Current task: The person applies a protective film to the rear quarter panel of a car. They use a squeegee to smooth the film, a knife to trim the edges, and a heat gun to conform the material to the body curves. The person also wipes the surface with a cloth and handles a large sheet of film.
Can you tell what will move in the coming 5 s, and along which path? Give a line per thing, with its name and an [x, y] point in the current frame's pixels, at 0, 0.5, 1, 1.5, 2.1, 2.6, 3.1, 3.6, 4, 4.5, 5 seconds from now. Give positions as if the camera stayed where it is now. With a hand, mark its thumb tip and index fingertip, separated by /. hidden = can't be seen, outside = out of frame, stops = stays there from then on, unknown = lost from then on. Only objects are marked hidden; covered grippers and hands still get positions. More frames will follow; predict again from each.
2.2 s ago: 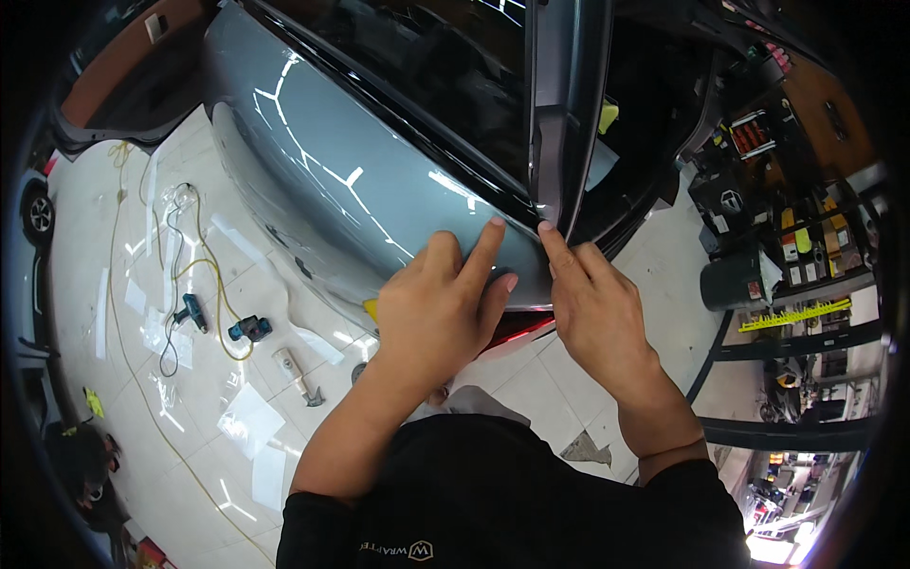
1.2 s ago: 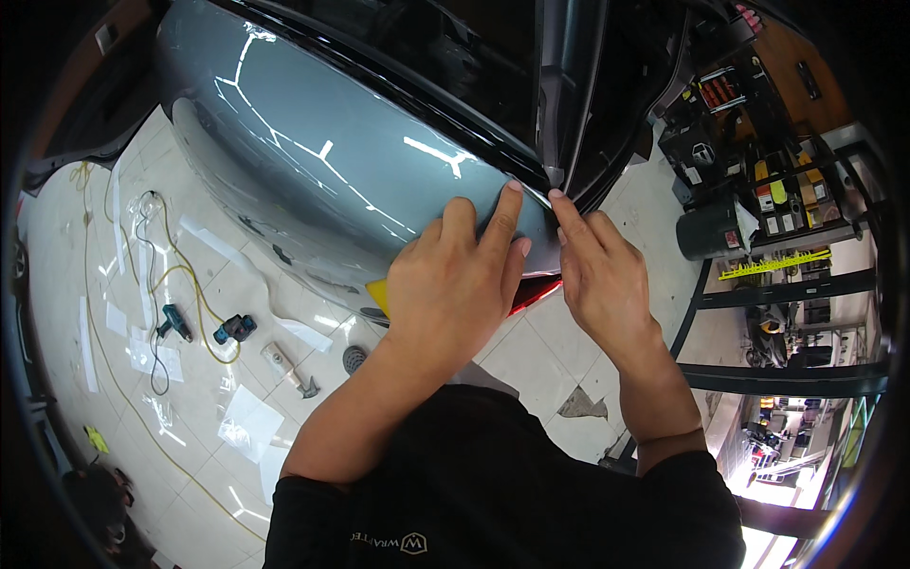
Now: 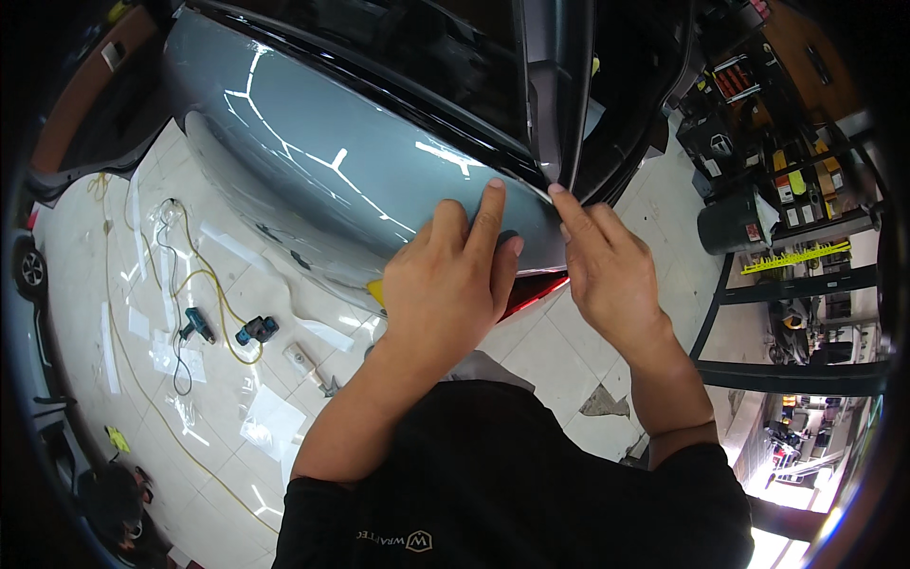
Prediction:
yellow squeegee: [377, 292] [377, 291] [376, 290] [377, 289] [492, 303] [463, 333] [242, 367] [165, 241] [142, 199] [128, 125] [129, 137]
silver snap-off knife: hidden hidden hidden hidden hidden [557, 194] [352, 204] [236, 138] [186, 132] [143, 90] [161, 111]
left hand: [511, 246]/[497, 189] [513, 247]/[505, 185] [512, 245]/[505, 186] [512, 242]/[501, 184] [501, 223]/[488, 173] [473, 254]/[464, 213] [239, 301]/[237, 281] [173, 183]/[177, 173] [166, 153]/[184, 138] [146, 79]/[154, 80] [155, 107]/[163, 111]
right hand: [571, 242]/[558, 188] [570, 245]/[553, 192] [562, 246]/[553, 192] [563, 245]/[550, 191] [564, 241]/[548, 189] [575, 227]/[571, 190] [354, 239]/[356, 220] [230, 163]/[238, 153] [184, 138]/[193, 141] [131, 128]/[145, 98] [147, 130]/[158, 125]

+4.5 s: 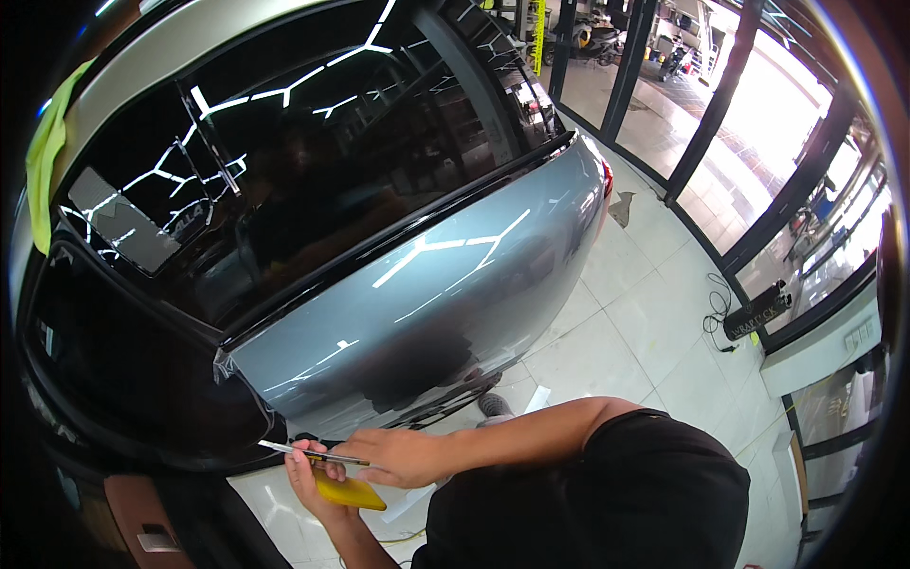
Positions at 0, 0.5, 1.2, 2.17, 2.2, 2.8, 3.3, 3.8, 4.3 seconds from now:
yellow squeegee: [348, 491] [372, 485] [425, 491] [431, 470] [419, 470] [234, 410] [217, 384] [197, 369] [195, 351]
silver snap-off knife: [316, 454] [359, 434] [358, 307] [260, 311] [261, 308] [329, 346] [264, 394] [218, 378] [210, 361]
strip of clear film: [223, 366] [223, 366] [223, 366] [223, 366] [223, 366] [224, 358] [229, 349] [220, 333] [226, 318]
left hand: [293, 454]/[302, 443] [354, 437]/[361, 429] [403, 446]/[405, 437] [394, 443]/[393, 436] [381, 444]/[380, 437] [215, 353]/[226, 356] [233, 336]/[243, 340] [220, 324]/[229, 325] [224, 313]/[230, 313]
right hand: [364, 478]/[332, 450] [377, 455]/[372, 443] [402, 319]/[375, 305] [300, 301]/[275, 297] [299, 301]/[275, 295] [341, 364]/[330, 368] [263, 409]/[257, 409] [214, 390]/[209, 384] [204, 368]/[199, 363]

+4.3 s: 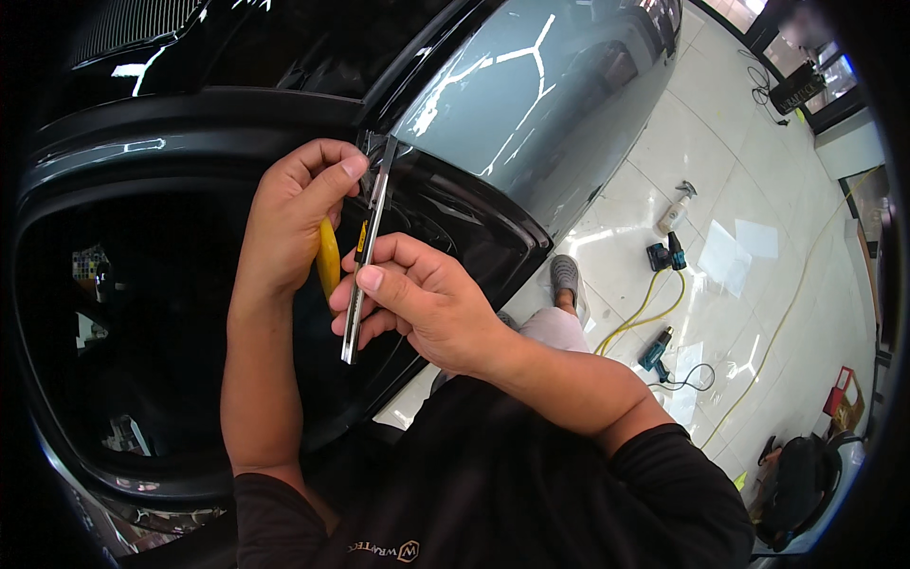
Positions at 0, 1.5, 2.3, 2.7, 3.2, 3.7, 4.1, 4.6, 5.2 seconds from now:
yellow squeegee: [328, 259] [313, 259] [315, 254] [320, 272] [344, 262] [364, 248] [357, 261] [355, 296] [600, 230]
silver snap-off knife: [368, 249] [352, 253] [379, 287] [425, 324] [452, 249] [482, 165] [550, 153] [717, 155] [765, 149]
strip of clear film: [373, 154] [378, 163] [371, 162] [381, 172] [385, 170] [420, 158] [461, 143] [609, 64] [659, 72]
left hand: [357, 158]/[362, 161] [350, 164]/[356, 172] [351, 168]/[350, 173] [365, 175]/[367, 175] [363, 165]/[368, 175] [371, 157]/[379, 172] [366, 168]/[370, 183] [352, 198]/[364, 187] [600, 158]/[590, 146]
right hand: [368, 265]/[347, 270] [352, 266]/[332, 277] [386, 301]/[371, 315] [440, 359]/[422, 349] [398, 219]/[404, 165] [447, 176]/[451, 175] [502, 164]/[504, 175] [692, 145]/[693, 151] [755, 140]/[758, 146]

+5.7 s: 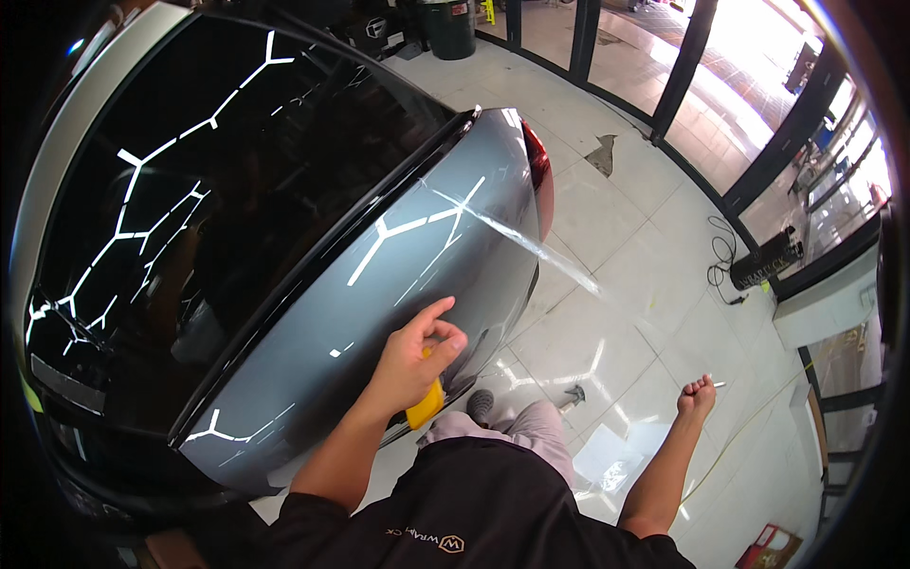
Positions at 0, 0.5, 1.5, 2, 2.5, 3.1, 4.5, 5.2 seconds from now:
yellow squeegee: [424, 400] [559, 249] [593, 272] [596, 470] [615, 272] [577, 161] [542, 459] [182, 408]
silver snap-off knife: [710, 387] [742, 286] [720, 189] [628, 192] [571, 202] [541, 111] [475, 494] outside
strip of clear film: [562, 265] [579, 246] hidden hidden hidden hidden hidden hidden
left hand: [462, 341]/[452, 305] [545, 178]/[492, 172] [581, 246]/[576, 247] [571, 460]/[562, 466] [577, 251]/[552, 243] [530, 123]/[477, 131] [476, 495]/[472, 484] [431, 566]/[421, 566]
right hand: [708, 373]/[706, 382] [734, 279]/[735, 285] [715, 189]/[712, 189] [640, 198]/[630, 201] [592, 209]/[572, 208] [556, 118]/[541, 122] [475, 357]/[411, 372] [176, 417]/[159, 403]

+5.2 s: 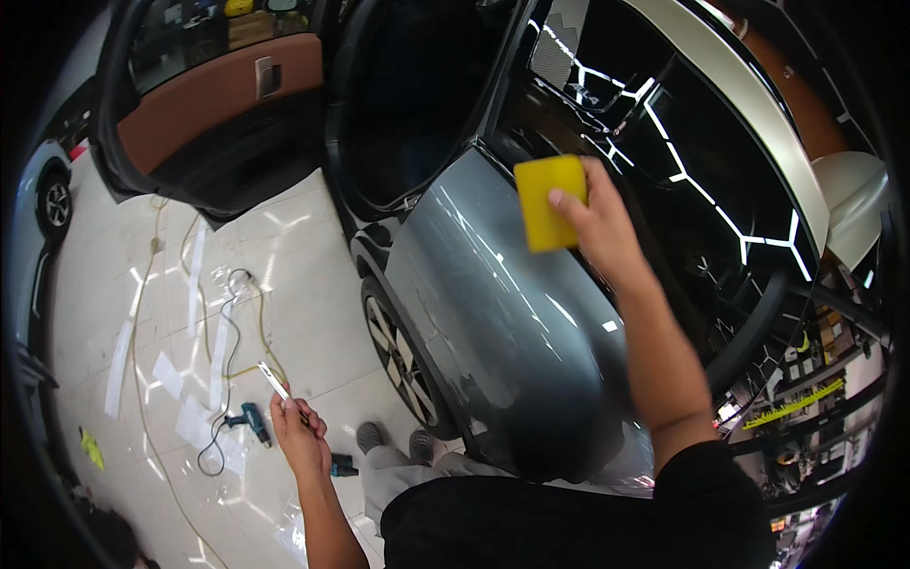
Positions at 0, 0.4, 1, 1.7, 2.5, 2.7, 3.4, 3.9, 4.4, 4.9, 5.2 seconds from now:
yellow squeegee: [550, 202] [499, 145] [535, 190] [504, 155] [546, 209] [539, 183] [650, 328] [683, 392] [673, 365] [695, 407] [693, 415]
silver snap-off knife: [282, 393] [318, 346] [324, 344] [351, 356] [327, 348] [344, 356] [356, 400] [371, 456] [402, 457] [381, 455] [401, 455]
left hand: [290, 399]/[286, 385] [324, 361]/[321, 343] [325, 359]/[326, 345] [349, 373]/[351, 358] [327, 364]/[329, 351] [338, 372]/[342, 359] [360, 416]/[357, 398] [378, 470]/[373, 451] [404, 471]/[403, 456] [384, 472]/[381, 454] [403, 473]/[399, 454]
right hand: [548, 196]/[550, 171] [502, 145]/[485, 122] [544, 189]/[525, 161] [516, 157]/[496, 129] [560, 209]/[535, 182] [549, 190]/[526, 160] [660, 341]/[648, 308] [688, 384]/[686, 365] [679, 371]/[675, 351] [700, 410]/[699, 388] [706, 422]/[703, 402]

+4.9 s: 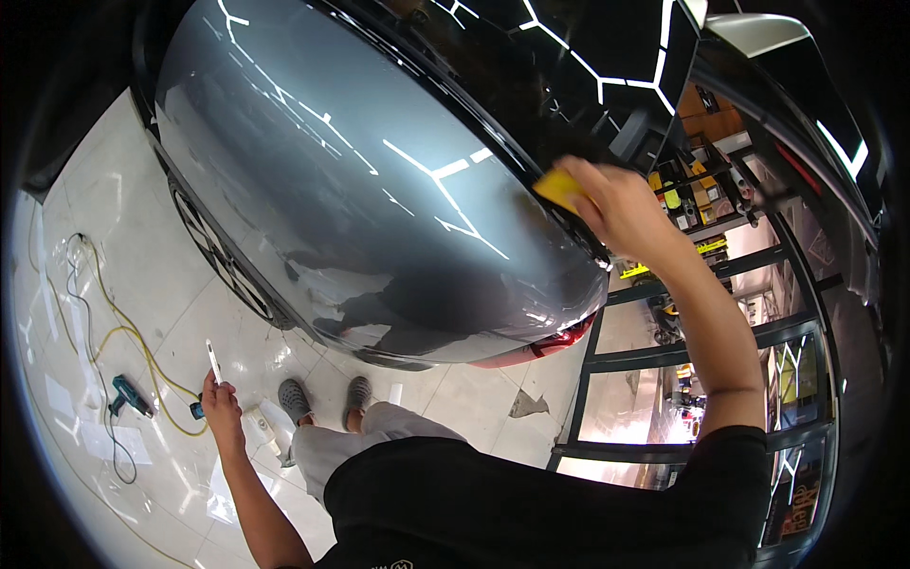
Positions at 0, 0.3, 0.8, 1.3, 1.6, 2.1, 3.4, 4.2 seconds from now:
yellow squeegee: [560, 189] [562, 206] [587, 241] [503, 331] [304, 341] [102, 187] outside [149, 3]
silver snap-off knife: [215, 367] [232, 358] [303, 376] [295, 387] [248, 309] [76, 143] hidden hidden
yellow-green microfiber cloth: hidden hidden hidden hidden hidden hidden [351, 153] [552, 235]
left hand: [225, 387]/[217, 367] [240, 380]/[231, 359] [314, 394]/[301, 374] [318, 396]/[314, 389] [261, 316]/[279, 310] [85, 172]/[101, 143] unknown
right hand: [569, 194]/[559, 162] [585, 217]/[571, 186] [607, 250]/[599, 224] [516, 324]/[499, 282] [311, 335]/[292, 283] unknown

